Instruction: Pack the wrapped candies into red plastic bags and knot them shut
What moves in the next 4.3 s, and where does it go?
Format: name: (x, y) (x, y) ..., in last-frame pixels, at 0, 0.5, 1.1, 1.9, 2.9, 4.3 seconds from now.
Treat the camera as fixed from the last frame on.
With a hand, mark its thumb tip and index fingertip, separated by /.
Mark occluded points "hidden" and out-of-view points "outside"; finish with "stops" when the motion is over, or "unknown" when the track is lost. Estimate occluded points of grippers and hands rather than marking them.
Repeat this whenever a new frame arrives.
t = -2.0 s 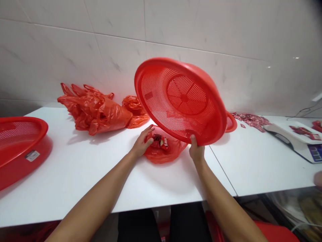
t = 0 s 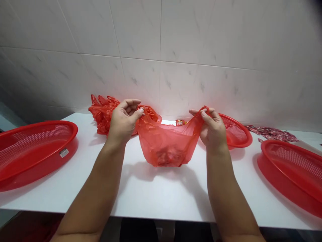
red plastic bag: (169, 145) (174, 150) (179, 142) (174, 143) (167, 166) hidden
left hand: (146, 110)/(140, 103) (179, 122)/(180, 118) (185, 137)/(183, 115) (175, 124)/(178, 124) (164, 142)/(158, 135) (89, 196)/(62, 186)
right hand: (202, 112)/(204, 114) (165, 130)/(171, 137) (179, 120)/(178, 130) (177, 123)/(171, 124) (160, 149)/(165, 153) (187, 130)/(180, 131)

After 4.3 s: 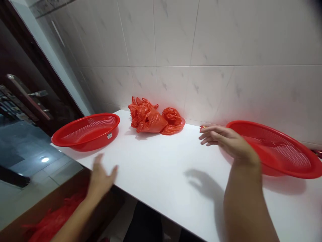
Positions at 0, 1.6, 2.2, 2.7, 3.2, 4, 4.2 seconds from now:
red plastic bag: (173, 121) (178, 138) (177, 135) (171, 154) (183, 149) (182, 148) (190, 139)
red plastic bag: hidden (195, 132) (197, 136) (192, 123) stops
left hand: (119, 168)/(105, 155) (189, 145)/(189, 144) (165, 127)/(168, 123) (166, 134)/(167, 134) (173, 135)/(172, 132) (170, 130)/(168, 128) (194, 157)/(199, 152)
right hand: (207, 132)/(199, 132) (192, 150)/(195, 149) (201, 150)/(200, 148) (191, 147)/(196, 135) (221, 140)/(200, 142) (200, 148)/(202, 153) (209, 145)/(212, 153)

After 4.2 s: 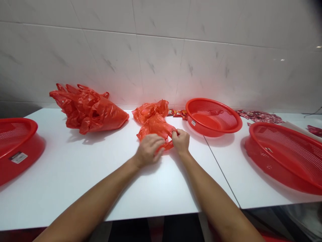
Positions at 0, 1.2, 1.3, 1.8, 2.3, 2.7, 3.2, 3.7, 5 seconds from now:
red plastic bag: (155, 131) (153, 138) (153, 136) (159, 138) (169, 156) (172, 161) (170, 162) (171, 157) (167, 151)
large red plastic colander: (287, 156) (287, 156) (287, 156) (287, 156) (287, 156) (287, 156) (287, 156) (287, 156) outside
left hand: (162, 148)/(165, 142) (180, 166)/(183, 161) (175, 155)/(173, 148) (150, 145)/(146, 145) (157, 168)/(156, 163) (160, 171)/(168, 153) (158, 171)/(167, 153) (162, 168)/(165, 150) (151, 164)/(154, 151)
right hand: (174, 131)/(177, 139) (178, 128)/(177, 135) (177, 129)/(177, 135) (180, 134)/(186, 135) (170, 164)/(177, 154) (181, 172)/(186, 151) (177, 152)/(179, 147) (174, 159)/(183, 145) (314, 181)/(305, 172)

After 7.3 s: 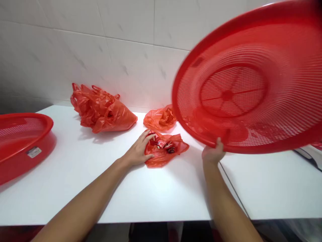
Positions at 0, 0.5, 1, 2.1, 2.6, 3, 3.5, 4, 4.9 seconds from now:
red plastic bag: (164, 150) (159, 150) (157, 148) (161, 145) (177, 129) (185, 144) (186, 141) (176, 147) (179, 135)
large red plastic colander: (247, 84) (291, 160) (275, 148) stops
batch of wrapped candies: (164, 145) (164, 145) (164, 145) (155, 138) hidden hidden hidden hidden hidden
left hand: (153, 155)/(155, 135) (147, 146)/(143, 133) (140, 139)/(137, 131) (140, 132)/(137, 134) (160, 94)/(156, 83) (183, 116)/(184, 109) (186, 129)/(185, 120) (180, 110)/(187, 119) (168, 113)/(167, 116)
right hand: (219, 138)/(223, 132) (268, 149)/(256, 152) (241, 141)/(229, 134) (182, 121)/(185, 128) (202, 100)/(201, 96) (175, 119)/(179, 129) (189, 107)/(182, 122) (184, 124)/(178, 126) (187, 117)/(185, 130)

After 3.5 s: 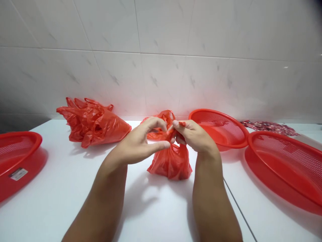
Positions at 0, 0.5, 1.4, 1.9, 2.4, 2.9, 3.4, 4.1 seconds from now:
red plastic bag: (170, 161) (160, 167) (168, 149) (177, 150) (98, 237) hidden hidden hidden
red plastic bag: (162, 119) (162, 119) (162, 119) (162, 119) (162, 119) (162, 119) (162, 119) (174, 147)
left hand: (170, 145)/(169, 135) (164, 123)/(174, 131) (155, 124)/(155, 128) (182, 155)/(174, 119) (119, 195)/(118, 195) unknown
right hand: (171, 120)/(167, 136) (170, 138)/(163, 141) (175, 129)/(175, 142) (173, 127)/(182, 141) (167, 161)/(161, 159) (188, 143)/(180, 136) (169, 155)/(169, 149) (175, 149)/(177, 140)

